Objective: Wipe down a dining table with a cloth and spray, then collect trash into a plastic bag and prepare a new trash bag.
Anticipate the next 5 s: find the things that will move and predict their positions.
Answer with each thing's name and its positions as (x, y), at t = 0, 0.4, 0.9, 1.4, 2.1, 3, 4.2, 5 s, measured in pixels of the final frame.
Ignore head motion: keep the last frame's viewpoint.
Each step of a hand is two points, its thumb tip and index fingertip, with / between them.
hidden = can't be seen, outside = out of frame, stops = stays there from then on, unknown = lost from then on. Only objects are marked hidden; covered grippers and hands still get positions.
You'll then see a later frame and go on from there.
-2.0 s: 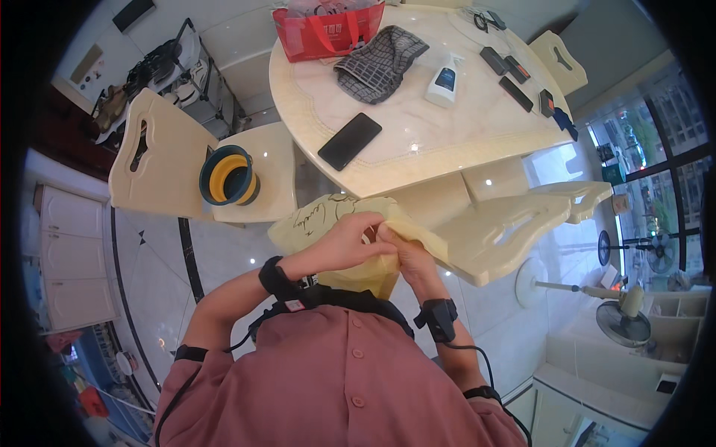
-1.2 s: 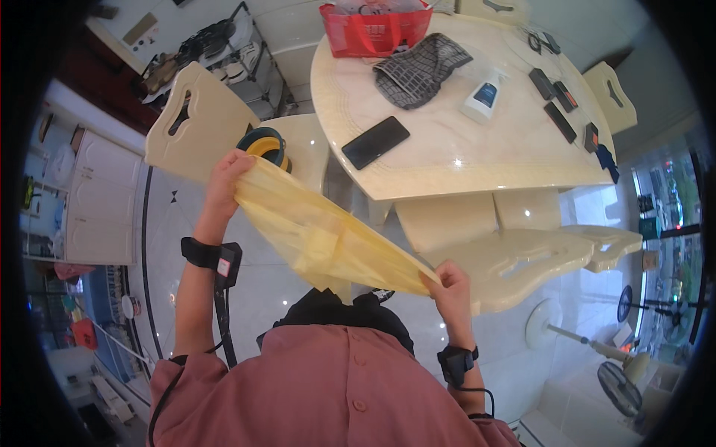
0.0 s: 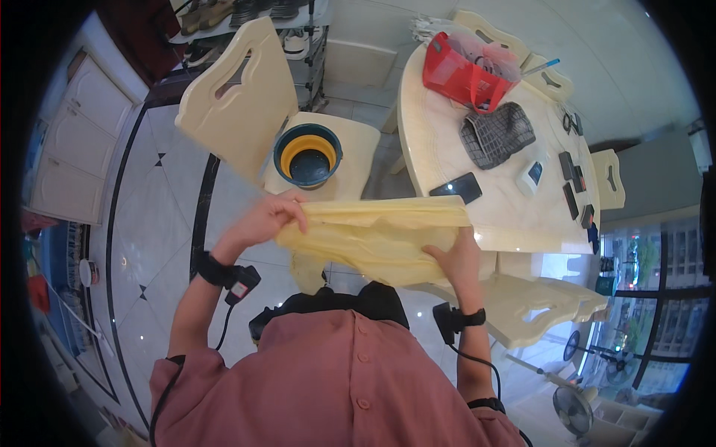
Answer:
yellow plastic bag: (371, 237) (314, 183) (348, 116) (414, 98) (443, 169) (452, 170) (455, 92) (405, 82)
gray checked cloth: (497, 134) (497, 134) (497, 134) (497, 134) (488, 135) (475, 145) (473, 151) (419, 135)
left hand: (291, 217)/(301, 204) (241, 201)/(240, 184) (244, 179)/(251, 158) (293, 174)/(305, 158) (417, 142)/(419, 147) (449, 110)/(456, 95) (430, 125)/(454, 134) (371, 84)/(381, 84)
right hand: (433, 241)/(450, 220) (394, 197)/(393, 179) (438, 154)/(438, 140) (488, 166)/(482, 156) (486, 145)/(490, 150) (464, 199)/(458, 188) (455, 152)/(439, 131) (476, 169)/(468, 159)

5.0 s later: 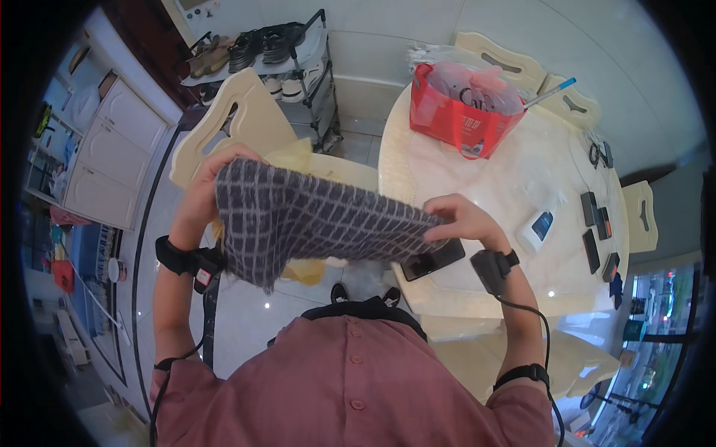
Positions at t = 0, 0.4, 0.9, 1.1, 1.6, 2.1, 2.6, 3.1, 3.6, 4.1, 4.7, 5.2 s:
yellow plastic bag: (293, 163) (238, 223) (282, 239) (298, 234) (349, 166) (355, 231) (375, 281) (373, 277) (366, 262) (366, 268) (377, 273) (368, 274)
gray checked cloth: (319, 218) (359, 212) (370, 201) (386, 218) (429, 211) (433, 228) (433, 231) (433, 238) (430, 242) (430, 235) (436, 242) (437, 244)
left hand: (249, 178)/(262, 175) (260, 177)/(270, 181) (298, 167)/(298, 172) (338, 129)/(336, 131) (377, 239)/(395, 218) (380, 272)/(411, 243) (409, 250)/(402, 258) (406, 247)/(398, 253) (405, 251)/(393, 257) (405, 247)/(385, 247) (407, 253)/(405, 265) (361, 255)/(353, 242)
right hand: (423, 240)/(417, 226) (459, 201)/(458, 194) (444, 199)/(444, 199) (457, 215)/(450, 215) (458, 255)/(453, 252) (469, 272)/(463, 264) (480, 265)/(470, 254) (467, 256)/(469, 262) (429, 212)/(428, 203) (438, 204)/(442, 190) (441, 267)/(436, 252) (434, 265)/(427, 241)

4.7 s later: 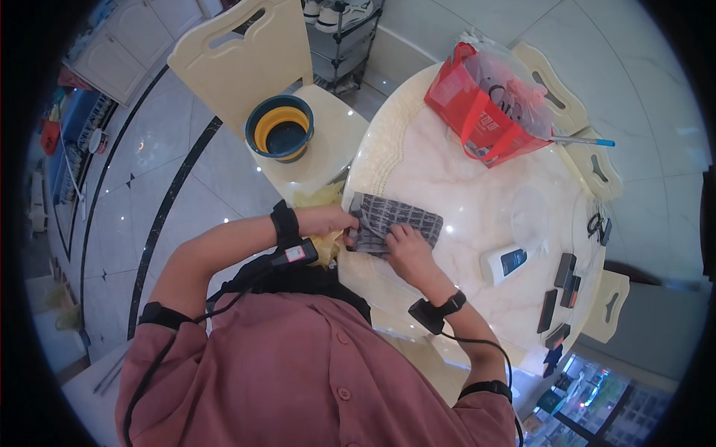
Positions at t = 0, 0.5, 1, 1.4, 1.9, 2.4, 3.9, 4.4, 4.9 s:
yellow plastic bag: (321, 229) (307, 225) (293, 213) (244, 219) (235, 207) (261, 184) (254, 136) (245, 165) (281, 158)
gray checked cloth: (395, 223) (395, 226) (426, 202) (296, 224) (280, 197) (268, 174) (265, 84) (279, 112) (294, 112)
left hand: (361, 221)/(354, 233) (307, 203)/(307, 186) (294, 162)/(289, 163) (258, 177)/(266, 180) (265, 308)/(296, 293) (190, 207)/(165, 159) (240, 213)/(247, 195) (188, 319)/(191, 261) (269, 241)/(284, 237)
right hand: (389, 252)/(390, 234) (384, 246)/(387, 219) (424, 231)/(436, 206) (311, 239)/(313, 227) (285, 241)/(287, 232) (315, 243)/(316, 235) (282, 192)/(285, 187) (270, 171)/(274, 167) (247, 175)/(251, 171)

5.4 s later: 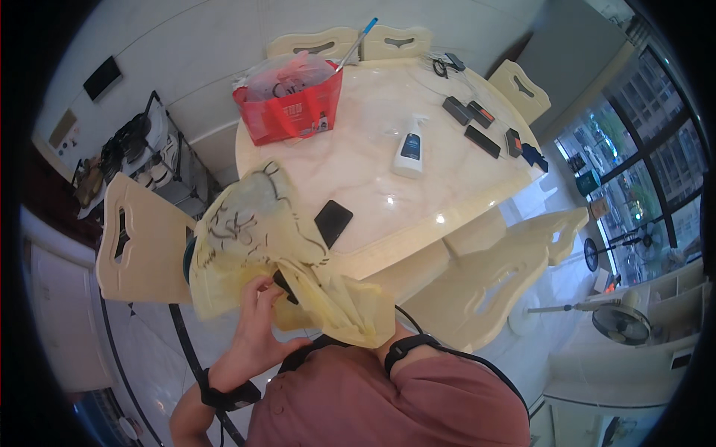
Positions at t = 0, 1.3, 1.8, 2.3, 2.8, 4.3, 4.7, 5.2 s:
yellow plastic bag: (274, 251) (346, 196) stops
gray checked cloth: (246, 215) (339, 156) stops
white spray bottle: (409, 149) (412, 140) (439, 126) (299, 33) (268, 80) (271, 103) stops
red tote bag: (290, 114) (290, 114) (290, 114) (288, 131) (288, 119) stops
left hand: (302, 331)/(288, 297) (325, 216)/(331, 202) (275, 114)/(273, 106) (288, 147)/(289, 129) (264, 128)/(264, 121) (278, 130)/(279, 117) (311, 200)/(313, 196) (286, 158)/(284, 157)
right hand: (288, 259)/(287, 259) (395, 157)/(426, 143) (441, 138)/(440, 139) (291, 55)/(299, 43) (288, 104)/(286, 80) (478, 249)/(488, 236) (496, 313)/(509, 316) (495, 304)/(506, 305)

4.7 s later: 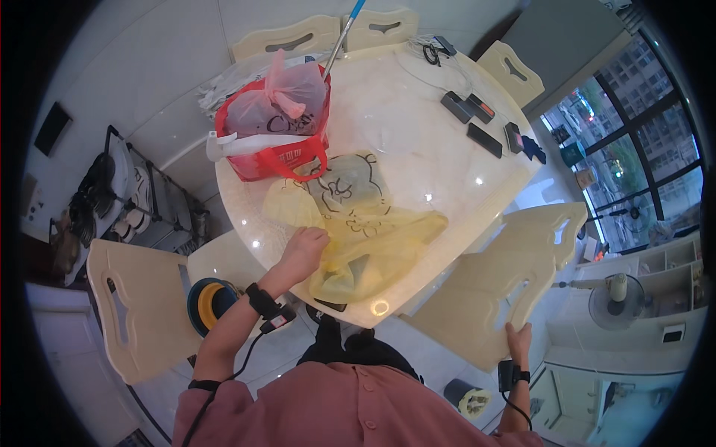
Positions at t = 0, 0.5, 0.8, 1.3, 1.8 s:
tied pink plastic bag: (276, 104) (276, 104) (281, 102) (291, 105) (297, 67)
left hand: (323, 245)/(324, 240) (289, 207)/(285, 204) (261, 114)/(260, 106) (276, 85)/(273, 76) (294, 23)/(294, 7)

